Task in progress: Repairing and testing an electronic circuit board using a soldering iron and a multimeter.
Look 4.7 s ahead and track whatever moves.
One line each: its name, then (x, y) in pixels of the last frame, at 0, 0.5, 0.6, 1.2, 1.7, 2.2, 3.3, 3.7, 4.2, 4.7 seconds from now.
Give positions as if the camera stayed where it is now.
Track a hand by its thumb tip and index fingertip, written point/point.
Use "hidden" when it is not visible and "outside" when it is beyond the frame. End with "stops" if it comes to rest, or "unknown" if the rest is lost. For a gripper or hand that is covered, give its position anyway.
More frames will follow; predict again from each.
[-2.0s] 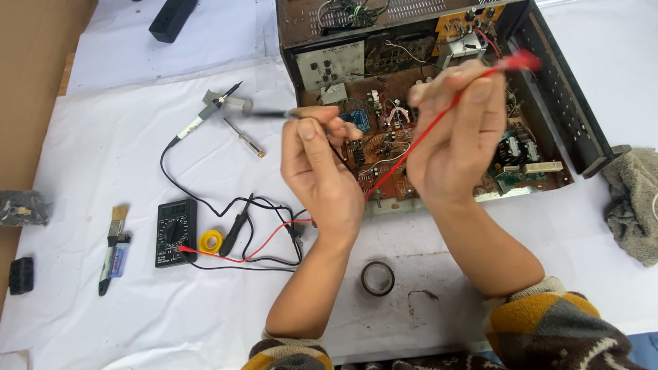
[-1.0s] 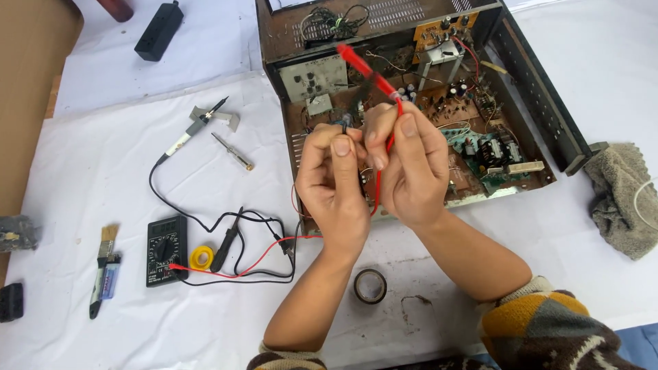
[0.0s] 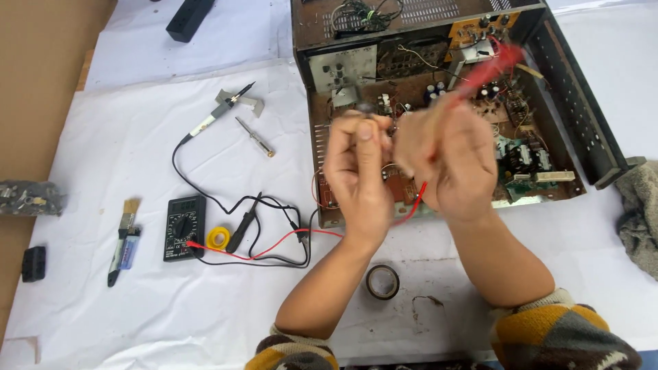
red multimeter probe: (489, 70) (566, 51) (425, 55) (352, 127) (387, 57) (378, 76) (452, 44) (436, 40) (517, 30) (498, 33)
black multimeter probe: (365, 98) (304, 106) (376, 86) (387, 174) (354, 76) (473, 73) (386, 76) (397, 69) (310, 99) (337, 78)
left hand: (365, 127)/(378, 136) (351, 128)/(367, 140) (360, 126)/(381, 139) (378, 126)/(372, 128) (371, 130)/(389, 142) (372, 130)/(398, 145) (384, 129)/(402, 141) (373, 131)/(395, 140) (355, 135)/(376, 138) (351, 136)/(375, 147)
right hand: (494, 116)/(450, 142) (522, 104)/(471, 129) (445, 122)/(414, 161) (426, 123)/(429, 120) (453, 110)/(410, 124) (439, 112)/(406, 124) (472, 98)/(424, 121) (476, 99)/(435, 124) (509, 94)/(470, 107) (489, 94)/(458, 110)

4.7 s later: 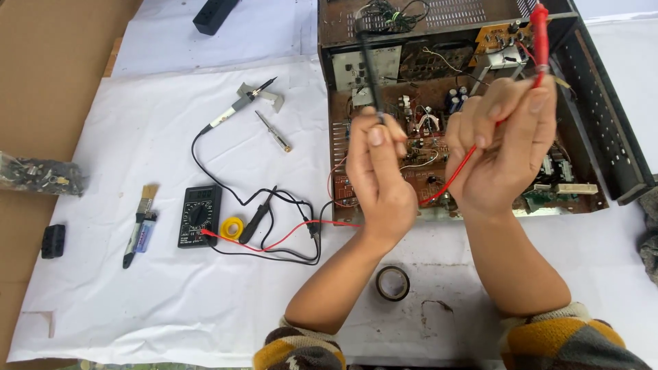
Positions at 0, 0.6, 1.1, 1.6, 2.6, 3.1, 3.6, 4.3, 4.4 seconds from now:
red multimeter probe: (541, 36) (456, 46) (448, 53) (452, 200) (404, 115) (395, 116) stops
black multimeter probe: (371, 74) (416, 71) (419, 71) (465, 192) (381, 101) (354, 107) hidden hidden hidden
left hand: (381, 132)/(403, 146) (396, 134)/(418, 154) (392, 132)/(416, 151) (424, 129)/(426, 127) (373, 108)/(351, 142) (346, 114)/(336, 141) (355, 119)/(346, 131) (364, 126)/(357, 139) (364, 125)/(358, 139)
right hand: (526, 98)/(492, 112) (497, 104)/(458, 133) (485, 109)/(444, 135) (436, 115)/(431, 107) (424, 96)/(460, 140) (407, 108)/(449, 129) (407, 110)/(402, 106) stops

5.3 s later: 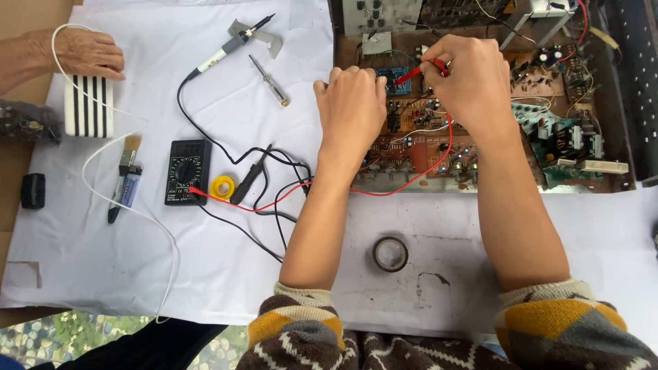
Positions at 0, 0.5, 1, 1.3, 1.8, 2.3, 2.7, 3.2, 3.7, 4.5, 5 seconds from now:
left hand: (380, 78)/(370, 92) (383, 79)/(369, 90) (386, 86)/(367, 87) (384, 83)/(367, 87) (385, 79)/(375, 85) (388, 81)/(380, 89) (382, 78)/(372, 90) (384, 79)/(373, 88) (384, 82)/(382, 94) (402, 85)/(391, 92) (402, 76)/(394, 89)
right hand: (428, 63)/(424, 62) (429, 64)/(425, 62) (428, 63)/(425, 61) (426, 62)/(424, 61) (426, 63)/(427, 62) (427, 63)/(430, 59) (429, 61)/(426, 60) (429, 63)/(429, 59) (434, 57)/(432, 58) (407, 78)/(402, 70) (411, 76)/(406, 68)

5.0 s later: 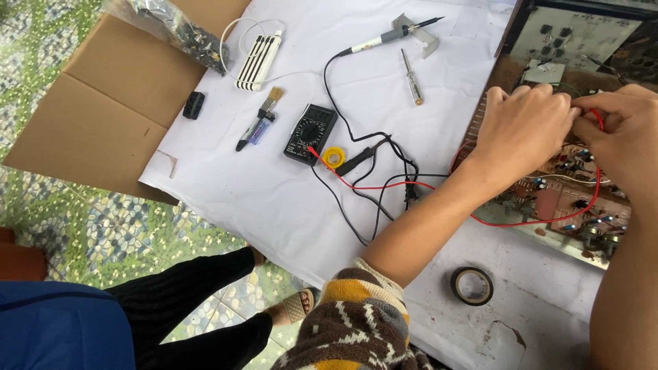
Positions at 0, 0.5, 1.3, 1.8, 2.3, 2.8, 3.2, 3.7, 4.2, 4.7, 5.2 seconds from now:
red multimeter probe: (590, 111) (580, 112) (583, 123) (598, 112) (589, 116) (597, 111) (593, 113) (596, 113) (596, 115) (605, 114) (599, 115)
left hand: (576, 112)/(556, 123) (554, 111)/(553, 116) (542, 115)/(548, 122) (570, 103)/(565, 106) (564, 107)/(560, 110) (571, 110)/(570, 109) (567, 111)/(569, 110) (566, 110)/(567, 109) (570, 109)/(568, 107) (569, 110)/(568, 107) (568, 110)/(577, 103)
right hand: (575, 117)/(573, 106) (586, 112)/(588, 105) (605, 111)/(600, 126) (614, 106)/(612, 104) (610, 108)/(607, 105) (615, 109)/(612, 103) (616, 111)/(611, 102) (620, 110)/(612, 101) (621, 112)/(613, 105) (628, 108)/(618, 104) (622, 111)/(618, 103)

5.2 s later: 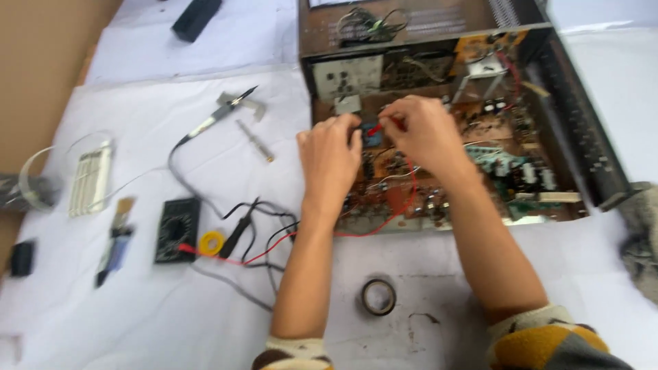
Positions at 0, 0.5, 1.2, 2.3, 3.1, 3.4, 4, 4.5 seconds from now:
red multimeter probe: (377, 128) (375, 131) (375, 131) (376, 130) (484, 79) (482, 91) (389, 114) (377, 125)
right hand: (387, 122)/(383, 117) (387, 126)/(384, 124) (386, 125)/(384, 122) (384, 125)/(381, 121) (508, 116)/(614, 174) (513, 126)/(608, 160) (400, 108)/(393, 103) (386, 117)/(379, 114)

